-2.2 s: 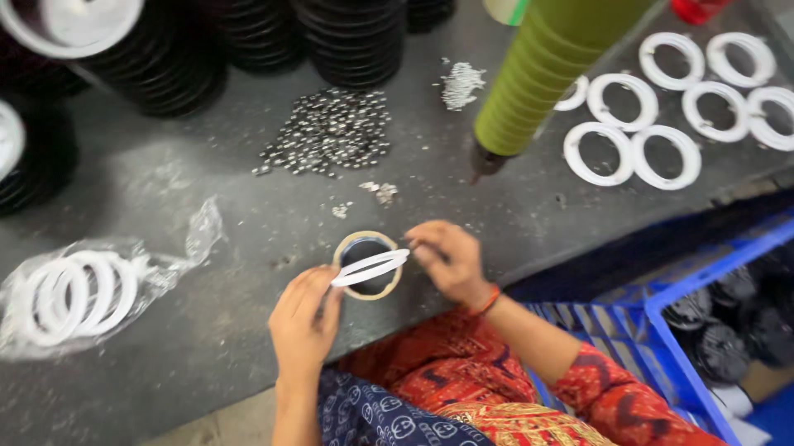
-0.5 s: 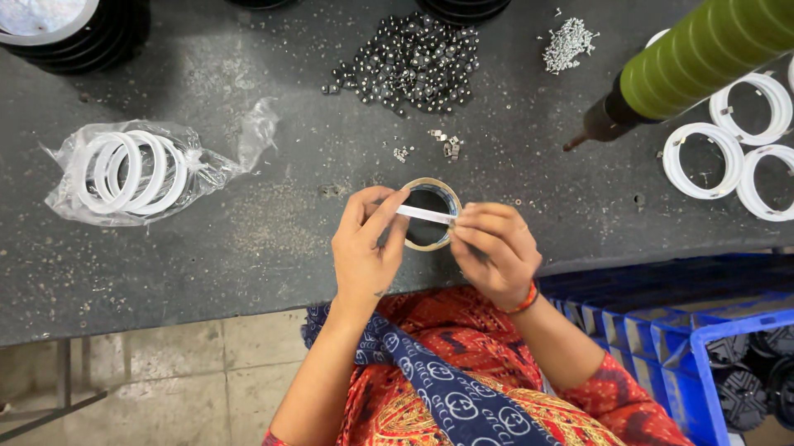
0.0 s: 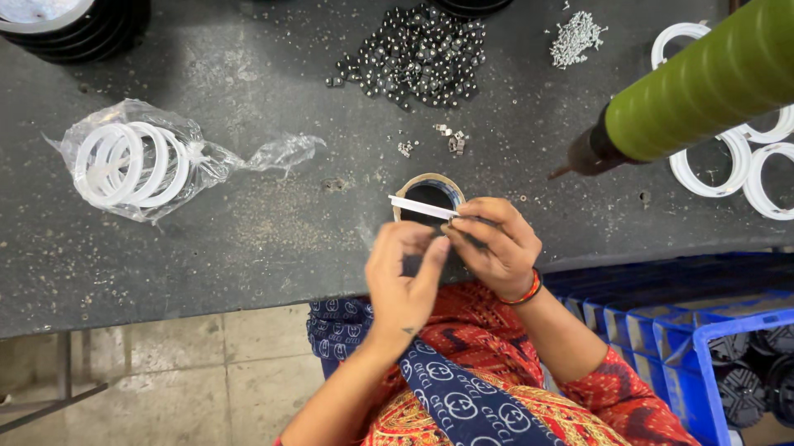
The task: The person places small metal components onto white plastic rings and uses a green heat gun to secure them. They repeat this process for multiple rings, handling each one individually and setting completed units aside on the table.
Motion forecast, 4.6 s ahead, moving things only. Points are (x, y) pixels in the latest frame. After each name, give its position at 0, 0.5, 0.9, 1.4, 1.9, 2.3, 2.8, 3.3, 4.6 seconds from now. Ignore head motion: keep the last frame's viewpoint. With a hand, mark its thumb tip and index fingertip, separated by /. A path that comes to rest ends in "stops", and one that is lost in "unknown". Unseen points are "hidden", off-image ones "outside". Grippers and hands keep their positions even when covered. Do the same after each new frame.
white plastic ring: (423, 208) (425, 209) (439, 212) (440, 211) (442, 212) (438, 209) (437, 207) stops
small metal clip: (448, 224) (452, 217) (459, 218) stops
left hand: (440, 242)/(431, 236) (442, 229)/(446, 222) (452, 228)/(453, 227) (455, 228)/(456, 225) (456, 229)/(455, 226) (452, 226)/(452, 224) (454, 226)/(455, 223) stops
right hand: (448, 229)/(459, 221) (461, 227)/(468, 214) (469, 229)/(475, 212) (485, 220)/(481, 210) (427, 146)/(427, 143) (488, 161)/(493, 159) (481, 223)/(478, 212) (474, 224)/(468, 213) (472, 216)/(473, 206)

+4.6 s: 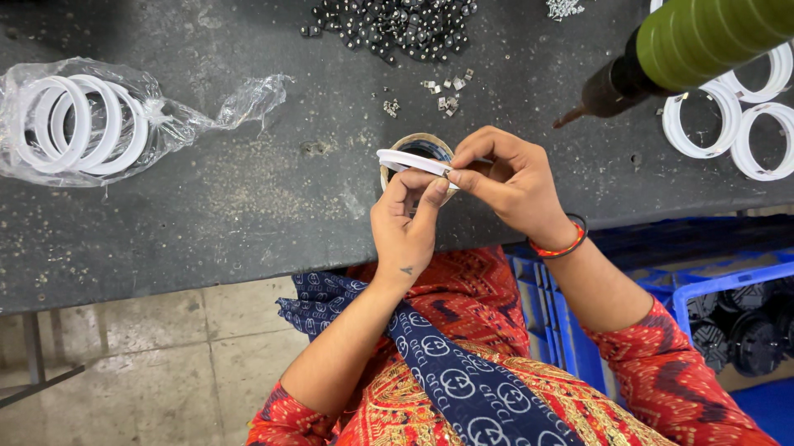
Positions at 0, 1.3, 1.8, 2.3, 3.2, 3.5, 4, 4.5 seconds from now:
white plastic ring: (419, 166) (427, 169) (428, 169) (428, 170) (463, 179) (459, 178) (459, 178) (418, 192)
green electric screwdriver: (701, 43) (661, 142) (636, 127) (652, 134) (698, 83) (712, 88) (676, 71) (638, 94)
left hand: (439, 185)/(440, 182) (446, 184)/(448, 184) (447, 184)/(449, 182) (449, 184)/(450, 185) (487, 248)/(442, 186) (410, 224)/(415, 198) (413, 197)/(371, 164) (447, 189)/(406, 201)
right hand: (458, 178)/(460, 168) (576, 134)/(620, 108) (555, 121)/(599, 96) (539, 132)/(588, 103) (586, 107)/(632, 68) (591, 117)/(631, 77) (563, 88)/(604, 48) (518, 119)/(557, 78)

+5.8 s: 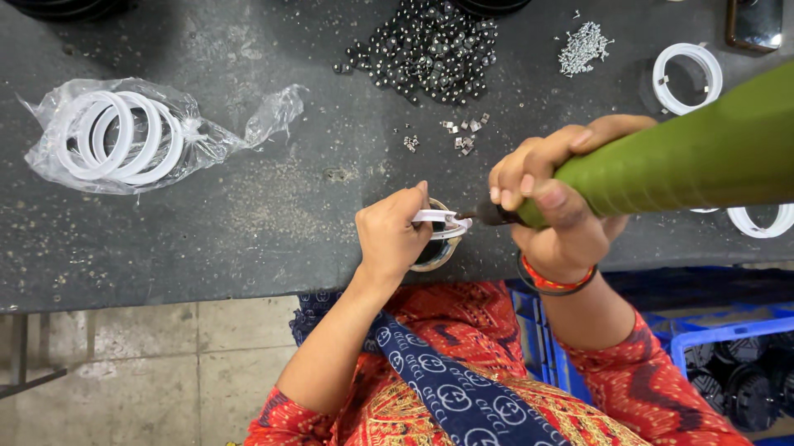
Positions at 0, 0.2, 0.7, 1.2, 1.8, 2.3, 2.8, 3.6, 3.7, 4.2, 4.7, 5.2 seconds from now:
white plastic ring: (437, 223) (437, 222) (437, 224) (436, 224) (435, 223) (439, 225) (447, 221) (459, 221) (447, 221) (435, 242) (428, 228) (430, 223)
green electric screwdriver: (664, 161) (664, 162) (654, 166) (649, 180) (641, 183) (647, 180) (697, 112) (739, 80) stops
left hand: (429, 193)/(420, 207) (427, 200)/(427, 196) (428, 197)/(425, 201) (425, 199)/(424, 191) (425, 198)/(423, 193) (427, 193)/(423, 198) (447, 188)/(420, 213) (417, 256)/(414, 218) (408, 253)/(406, 217) (393, 248)/(396, 232) (390, 225)/(392, 210) (395, 227)/(390, 203)
right hand: (549, 187)/(589, 143) (538, 190)/(572, 150) (541, 189)/(576, 143) (539, 193)/(574, 149) (540, 193)/(573, 151) (534, 192)/(568, 146) (575, 180)/(593, 125) (494, 232)/(493, 217) (479, 232)/(480, 214) (468, 246)/(467, 228) (461, 236)/(460, 223) (494, 190)/(486, 178)

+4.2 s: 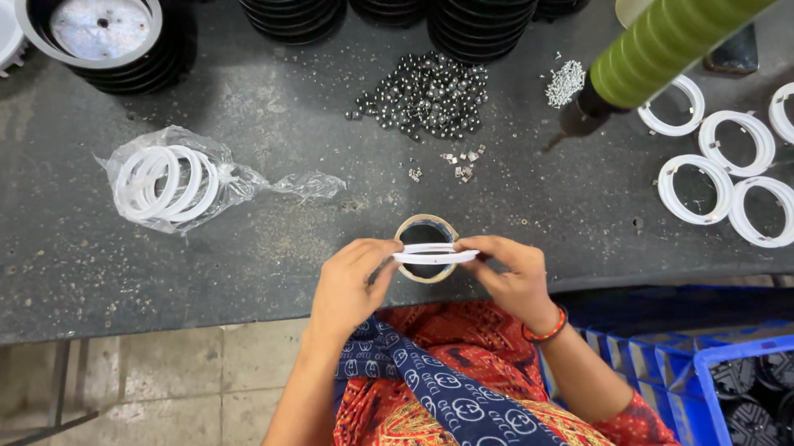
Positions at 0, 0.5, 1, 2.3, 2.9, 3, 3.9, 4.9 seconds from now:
white plastic ring: (434, 254) (427, 241) (427, 236) (426, 221) (420, 218) (419, 216) (416, 230) (421, 231)
small metal clip: hidden hidden hidden (466, 172) (486, 179) (473, 212) (407, 241) (422, 235)
left hand: (395, 260)/(396, 245) (392, 239)/(392, 226) (396, 241)/(390, 220) (391, 245)/(382, 225) (410, 255)/(410, 239) (427, 254)/(432, 239) (403, 251)/(404, 239) (416, 244)/(423, 239)
right hand: (464, 255)/(461, 239) (458, 248)/(455, 235) (486, 205)/(478, 196) (469, 174)/(470, 167) (492, 186)/(490, 181) (484, 221)/(482, 213) (442, 235)/(442, 215) (444, 240)/(445, 224)

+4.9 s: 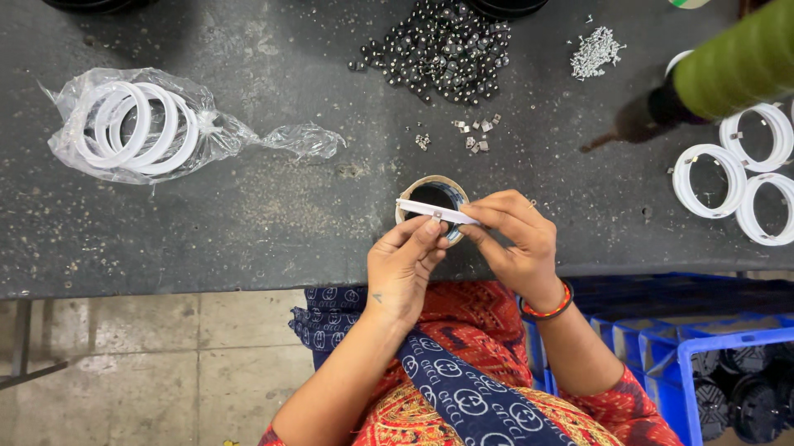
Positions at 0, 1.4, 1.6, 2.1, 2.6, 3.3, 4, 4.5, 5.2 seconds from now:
white plastic ring: (437, 212) (447, 180) (441, 193) (438, 201) stops
small metal clip: (437, 216) hidden hidden (456, 220) (453, 216) stops
left hand: (430, 226)/(436, 220) (444, 251)/(436, 245) (449, 258)/(442, 250) (448, 232)/(452, 224) (448, 226)/(450, 222) stops
right hand: (462, 225)/(467, 208) (480, 204)/(487, 191) (476, 214)/(480, 201) (470, 224)/(478, 210) (470, 225)/(480, 211) (472, 226)/(482, 212) (482, 221)/(482, 200) (422, 129)/(424, 123) (415, 131)/(418, 127)

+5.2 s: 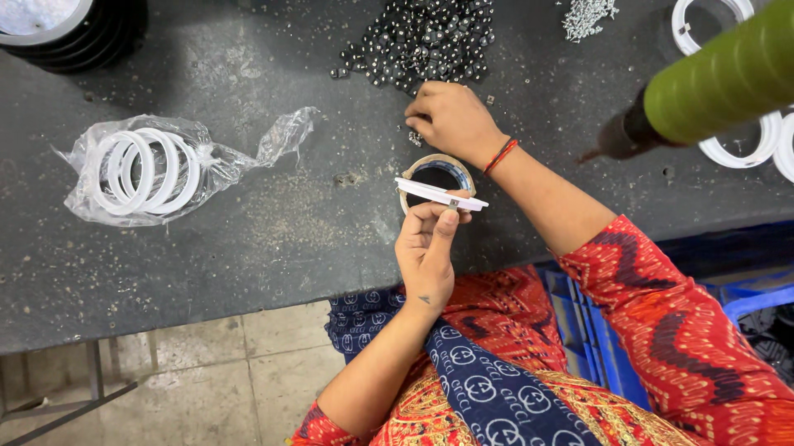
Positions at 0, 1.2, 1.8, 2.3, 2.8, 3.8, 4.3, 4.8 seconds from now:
green electric screwdriver: (713, 84) (713, 84) (713, 84) (713, 84) (713, 84) (754, 82) (699, 73) (695, 79)
small metal clip: (453, 202) (456, 194) (457, 194) (459, 194) (456, 194) (463, 192) stops
right hand: (409, 123)/(411, 118) (484, 191)/(491, 181) (469, 209)/(465, 197) (484, 217)/(465, 201) (481, 215)/(468, 202) (727, 119)/outside (554, 114)/(591, 84) (542, 123)/(578, 95)

